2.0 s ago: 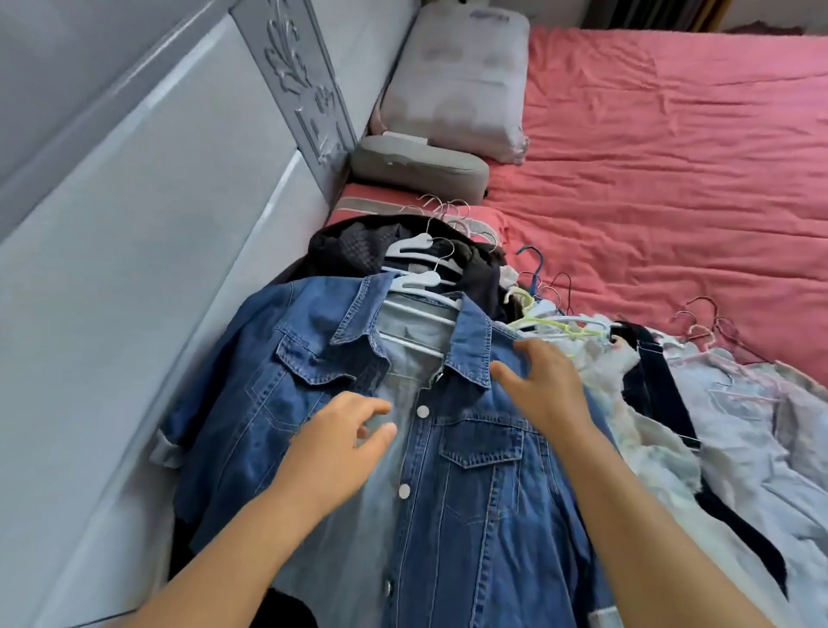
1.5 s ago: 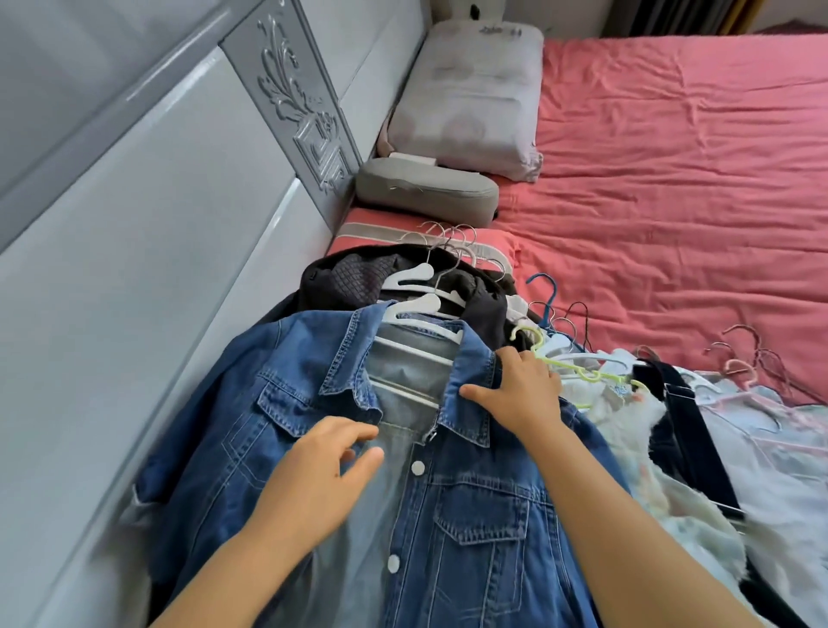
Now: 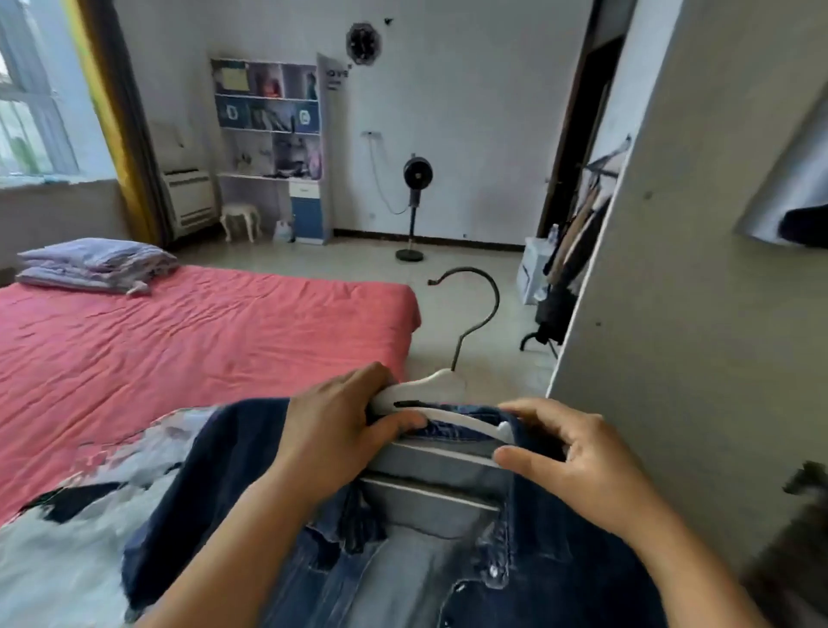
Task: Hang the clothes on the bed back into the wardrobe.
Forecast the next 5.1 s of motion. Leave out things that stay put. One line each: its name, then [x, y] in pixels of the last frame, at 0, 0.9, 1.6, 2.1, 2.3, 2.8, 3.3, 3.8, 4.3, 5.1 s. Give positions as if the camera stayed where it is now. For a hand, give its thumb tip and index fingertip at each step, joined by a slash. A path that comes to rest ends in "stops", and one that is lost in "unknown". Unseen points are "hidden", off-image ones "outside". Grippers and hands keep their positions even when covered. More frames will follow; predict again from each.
blue denim jacket on white hanger: [414, 544] outside outside outside outside outside outside outside outside outside
left hand: [423, 419]/[393, 403] outside outside outside outside outside outside outside outside outside
right hand: [489, 456]/[486, 419] outside outside outside outside outside outside outside outside outside

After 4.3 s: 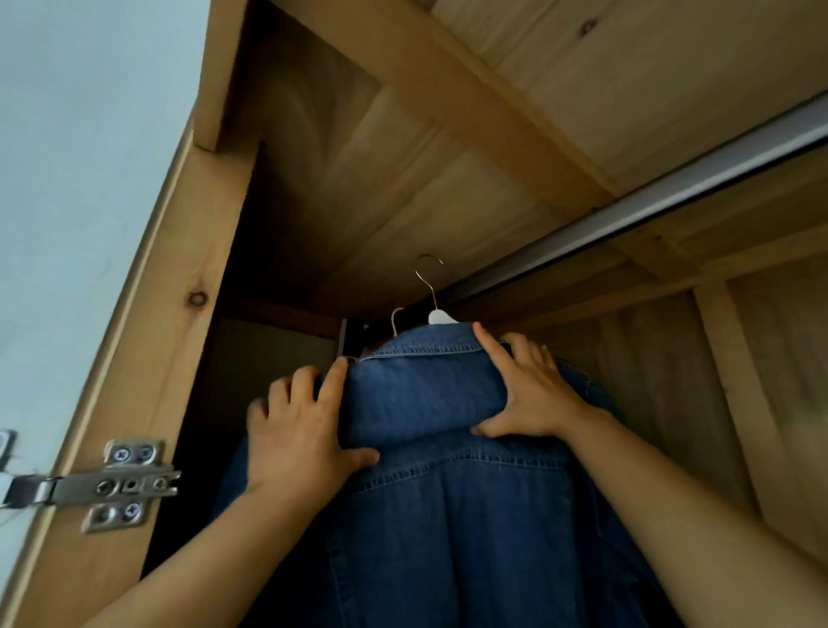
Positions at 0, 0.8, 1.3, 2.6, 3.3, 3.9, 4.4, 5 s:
blue denim jacket on white hanger: [440, 499] [404, 516] [354, 582] stops
left hand: [385, 436]/[340, 335] [362, 447]/[338, 373] [369, 603]/[359, 564] unknown
right hand: [468, 429]/[479, 318] [465, 455]/[480, 410] [424, 554]/[417, 559] unknown

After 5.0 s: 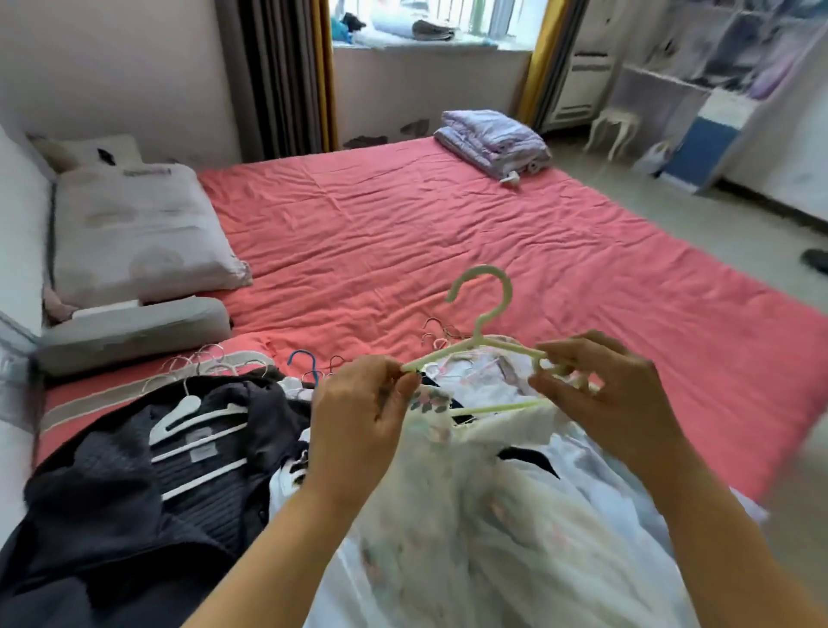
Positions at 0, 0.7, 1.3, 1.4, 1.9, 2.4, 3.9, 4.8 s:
pale floral dress on green hanger: [479, 544] outside hidden hidden hidden hidden hidden hidden

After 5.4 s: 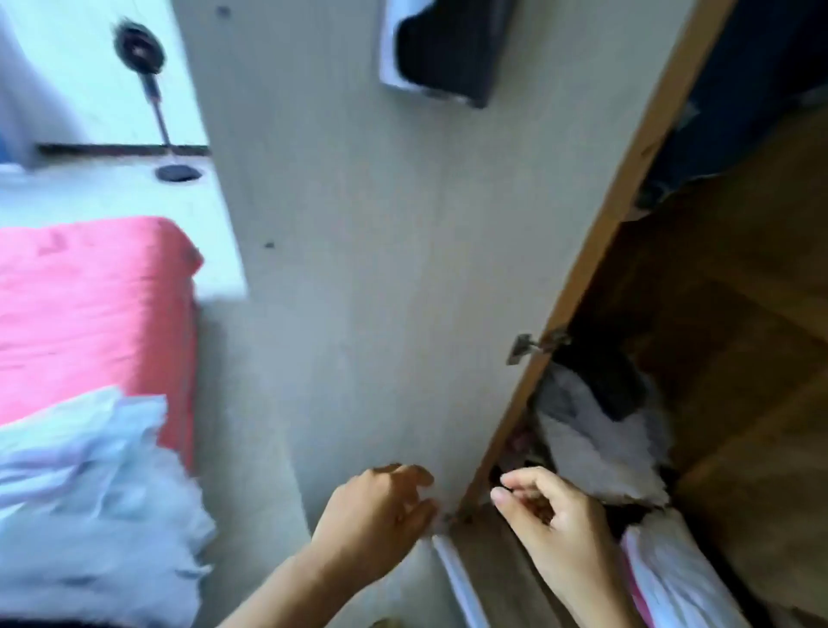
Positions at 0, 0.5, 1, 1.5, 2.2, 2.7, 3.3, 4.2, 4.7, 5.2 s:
dark denim overall dress on white hanger: hidden outside outside outside outside outside outside [211, 585] [481, 579] outside
left hand: [444, 492]/[439, 469] outside outside outside outside unknown
right hand: [490, 503]/[495, 497] outside outside outside outside outside outside [245, 474]/[240, 451] outside unknown

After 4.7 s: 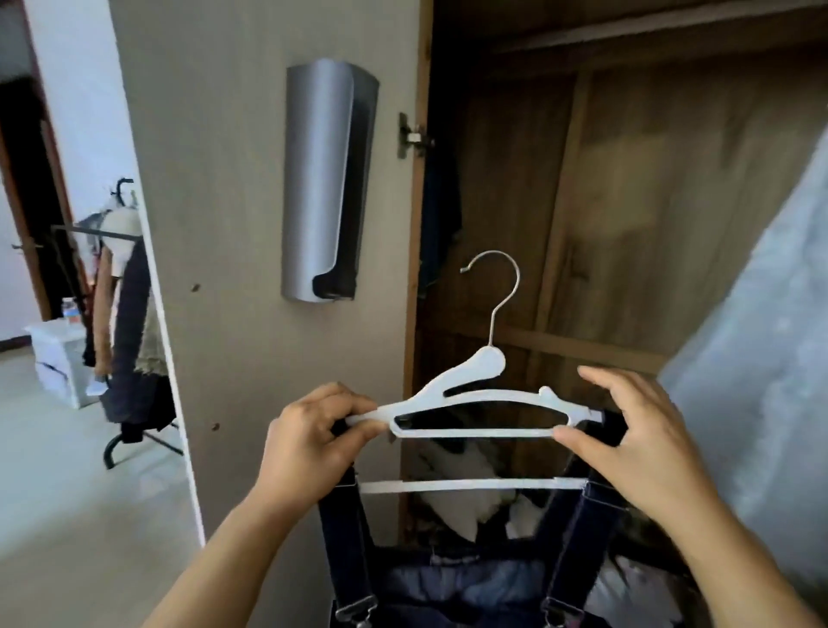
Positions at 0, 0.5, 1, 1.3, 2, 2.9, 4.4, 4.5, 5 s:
dark denim overall dress on white hanger: [459, 596] [571, 504] [658, 410] [708, 355] outside [827, 226] hidden hidden hidden
left hand: [386, 424]/[386, 401] [529, 318]/[538, 312] [613, 250]/[630, 235] [679, 211]/[674, 192] [787, 153]/[795, 136] outside outside outside unknown
right hand: [553, 429]/[571, 365] [692, 350]/[725, 304] [767, 269]/[792, 234] [805, 238]/outside outside outside outside unknown

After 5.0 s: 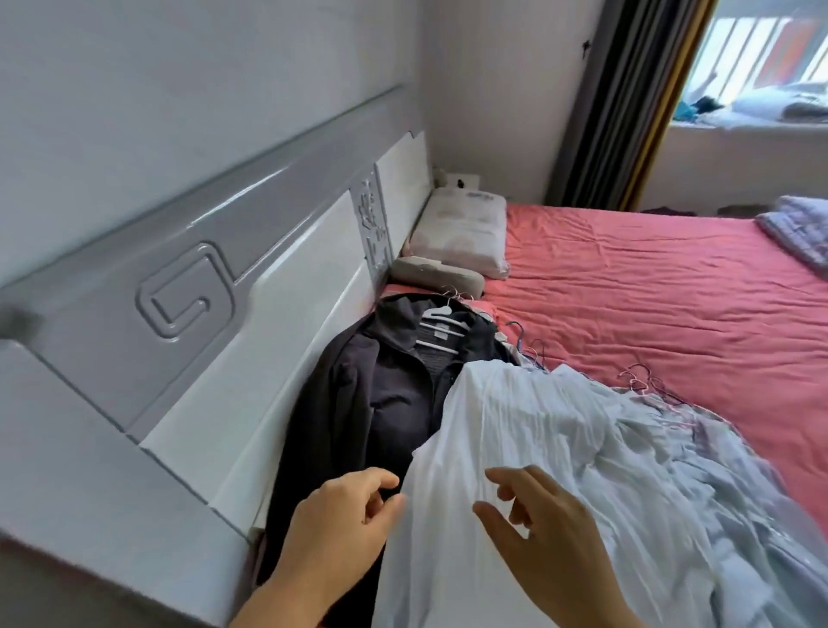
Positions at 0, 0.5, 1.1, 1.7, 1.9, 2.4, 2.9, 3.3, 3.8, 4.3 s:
white pleated skirt on wire hanger: [498, 479] [498, 479] [498, 479] [524, 463] [530, 449] [523, 391] [388, 483] outside outside hidden
left hand: [408, 494]/[407, 477] [515, 399]/[512, 395] [535, 362]/[532, 360] [522, 363]/[518, 361] [521, 353]/[514, 346] [501, 295]/[471, 282] [265, 434]/[236, 486] unknown
right hand: [475, 512]/[478, 481] [571, 415]/[570, 412] [576, 375]/[579, 369] [575, 378]/[580, 379] [578, 362]/[583, 362] [574, 289]/[579, 293] [413, 367]/[424, 359] outside/[53, 504] unknown

